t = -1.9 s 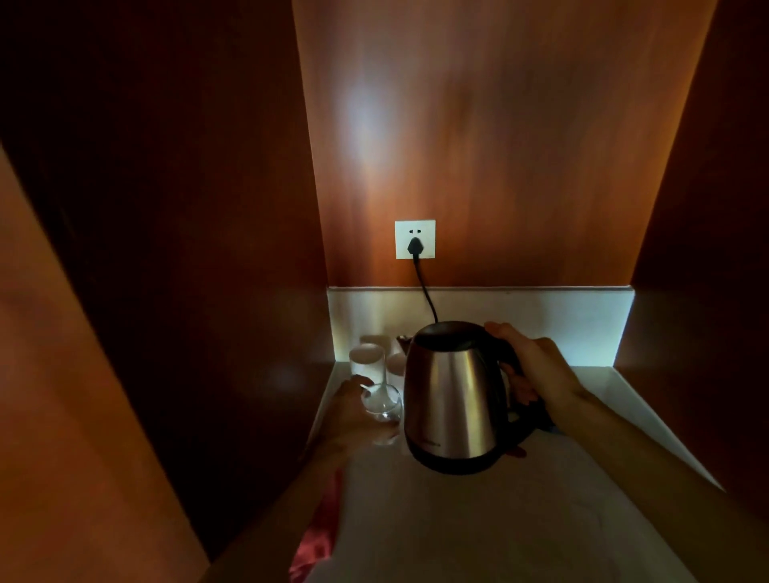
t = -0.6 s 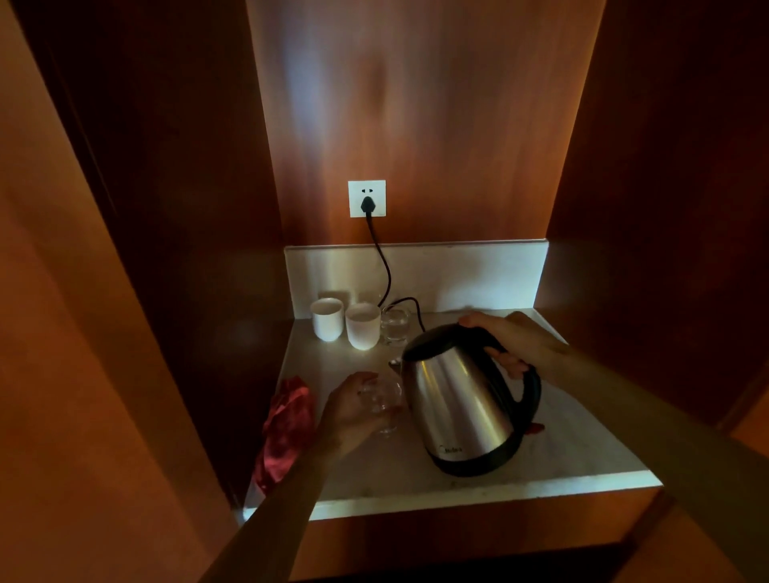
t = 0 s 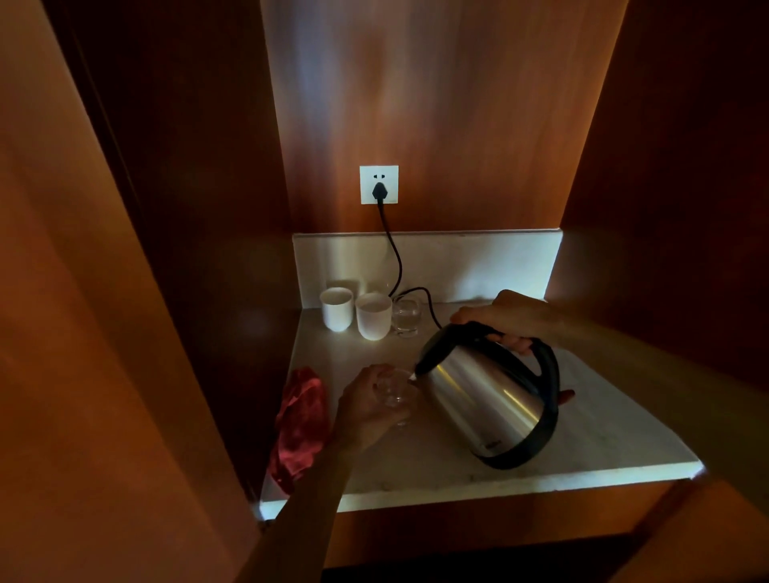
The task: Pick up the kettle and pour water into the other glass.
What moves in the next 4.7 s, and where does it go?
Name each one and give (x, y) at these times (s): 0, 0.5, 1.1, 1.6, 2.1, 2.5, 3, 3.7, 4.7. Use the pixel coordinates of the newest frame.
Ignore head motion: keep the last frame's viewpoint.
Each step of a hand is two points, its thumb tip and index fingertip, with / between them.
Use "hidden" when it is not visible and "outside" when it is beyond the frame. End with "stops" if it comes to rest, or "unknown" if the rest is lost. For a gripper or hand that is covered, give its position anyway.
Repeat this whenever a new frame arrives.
steel electric kettle: (488, 396) (486, 386) (487, 382) (484, 379) (482, 377) (482, 376) stops
right hand: (454, 320)/(485, 336) (440, 318)/(483, 328) (434, 319)/(477, 323) (424, 316)/(469, 321) (422, 317)/(466, 320) (421, 317)/(464, 319) (417, 319)/(460, 318) (415, 321)/(458, 320) (410, 322)/(453, 319)

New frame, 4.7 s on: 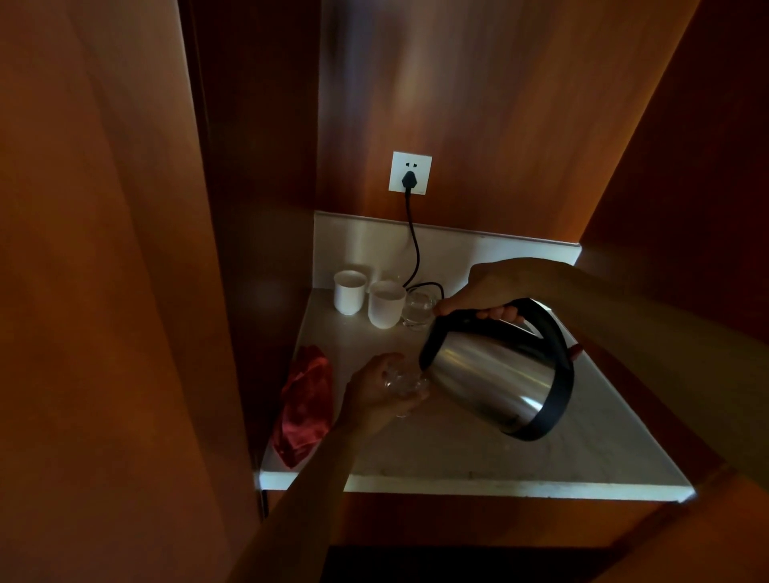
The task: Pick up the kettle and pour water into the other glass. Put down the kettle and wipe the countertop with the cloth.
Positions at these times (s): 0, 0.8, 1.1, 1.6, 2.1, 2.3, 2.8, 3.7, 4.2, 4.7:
steel electric kettle: (497, 373) (497, 372) (497, 375) (499, 403) (493, 345) (466, 318) (432, 281) (477, 290) (520, 300) (520, 302)
clear drinking glass: (404, 382) (402, 382) (401, 382) (406, 387) (389, 349) (361, 317) (338, 301) (331, 307) stops
left hand: (426, 396)/(402, 359) (427, 395)/(404, 360) (427, 395)/(404, 360) (420, 406)/(414, 376) (411, 363)/(382, 326) (389, 321)/(363, 301) (363, 298)/(345, 289) (393, 302)/(382, 291) (323, 404)/(314, 379) (323, 425)/(314, 401)
right hand: (437, 312)/(481, 314) (436, 312)/(479, 314) (436, 312)/(481, 316) (469, 325)/(509, 344) (530, 273)/(553, 315) (507, 255)/(524, 292) (473, 221)/(487, 254) (521, 242)/(530, 272) (563, 261)/(561, 292) (559, 261)/(555, 295)

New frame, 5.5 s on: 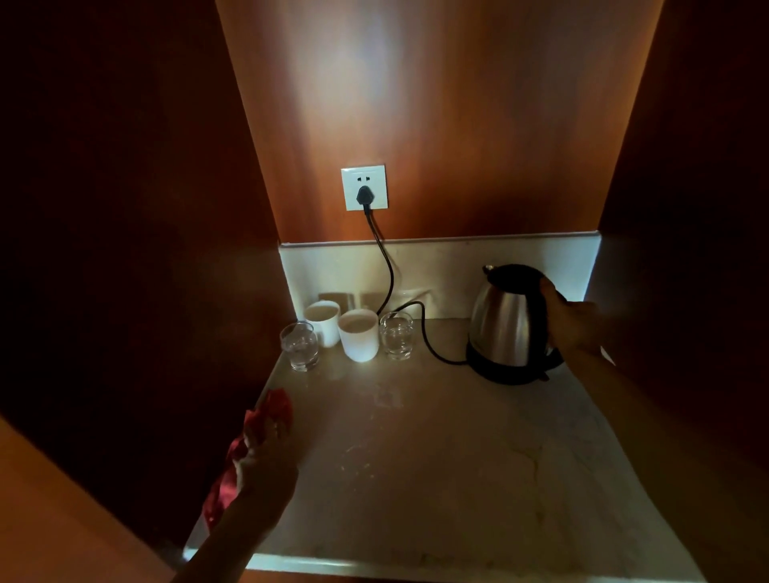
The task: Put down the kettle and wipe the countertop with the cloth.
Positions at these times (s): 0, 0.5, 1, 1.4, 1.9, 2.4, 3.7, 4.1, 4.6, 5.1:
red cloth: (244, 452) (244, 452) (245, 457) (328, 449) (367, 449) (333, 465) (344, 442) (447, 433) (377, 468) (379, 404)
left hand: (277, 488)/(270, 447) (291, 443)/(286, 411) (255, 497)/(261, 458) (324, 481)/(341, 471) (280, 471)/(276, 447) (282, 479)/(276, 456) (284, 477)/(278, 444) (284, 471)/(276, 439) (283, 482)/(278, 459) (342, 380)/(324, 350)
right hand: (541, 278)/(546, 320) (538, 308)/(564, 298) (278, 437)/(284, 409) (351, 433)/(352, 414) (363, 443)/(350, 402) (335, 466)/(326, 433) (338, 444)/(334, 414) (439, 427)/(434, 394) (382, 472)/(367, 438) (377, 413)/(374, 383)

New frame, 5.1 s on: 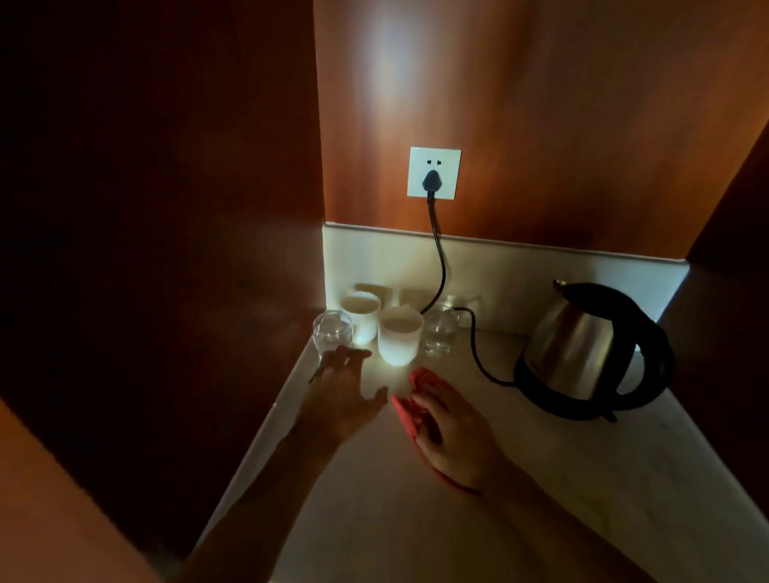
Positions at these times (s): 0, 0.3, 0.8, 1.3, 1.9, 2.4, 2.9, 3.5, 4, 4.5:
red cloth: (424, 421) (426, 410) (421, 395) (403, 375) (460, 407) (461, 401) (455, 398) (419, 359) (431, 394) (425, 428)
clear drinking glass: (440, 332) (440, 332) (440, 332) (440, 332) (440, 332) (439, 335) (441, 325) (449, 313) (446, 327) (446, 339)
left hand: (387, 387)/(368, 349) (418, 348)/(399, 292) (413, 353)/(396, 311) (405, 339)/(390, 299) (412, 348)/(393, 303) (450, 344)/(465, 300) (441, 335)/(449, 298) (447, 318)/(456, 281) (447, 332)/(452, 296) (445, 342)/(451, 311)
right hand: (417, 430)/(414, 394) (422, 414)/(426, 381) (415, 397)/(423, 359) (402, 378)/(400, 342) (453, 409)/(456, 369) (456, 395)/(457, 363) (452, 401)/(458, 360) (418, 354)/(416, 330) (435, 403)/(430, 372) (426, 450)/(422, 413)

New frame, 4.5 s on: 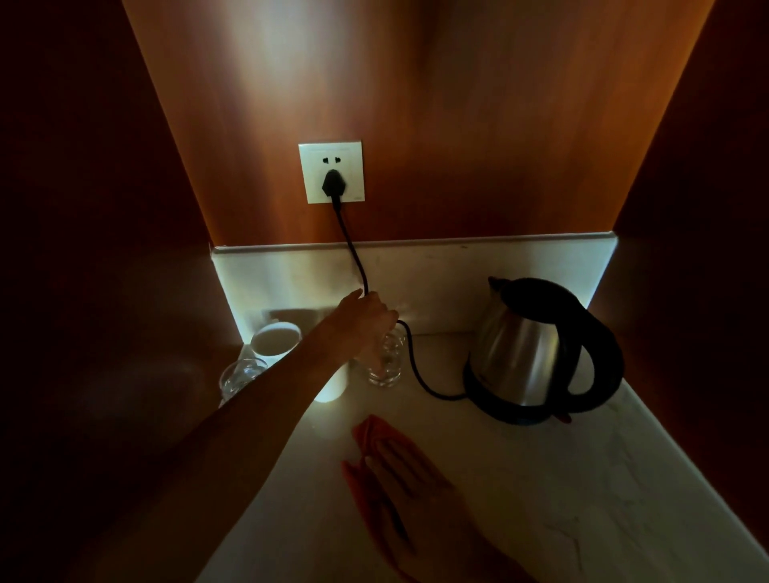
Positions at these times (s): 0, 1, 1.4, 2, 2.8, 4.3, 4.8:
red cloth: (375, 478) (282, 468) (372, 505) (259, 531) (480, 573) (399, 566) (310, 579)
left hand: (384, 368)/(386, 327) (249, 461)/(239, 435) (258, 554)/(232, 521) outside/(224, 519) outside/(230, 535) outside/(229, 553) unknown
right hand: (380, 506)/(369, 461) (270, 475)/(273, 439) (370, 514)/(361, 455) (248, 537)/(233, 495) outside/(466, 524) (397, 581)/(374, 505) unknown

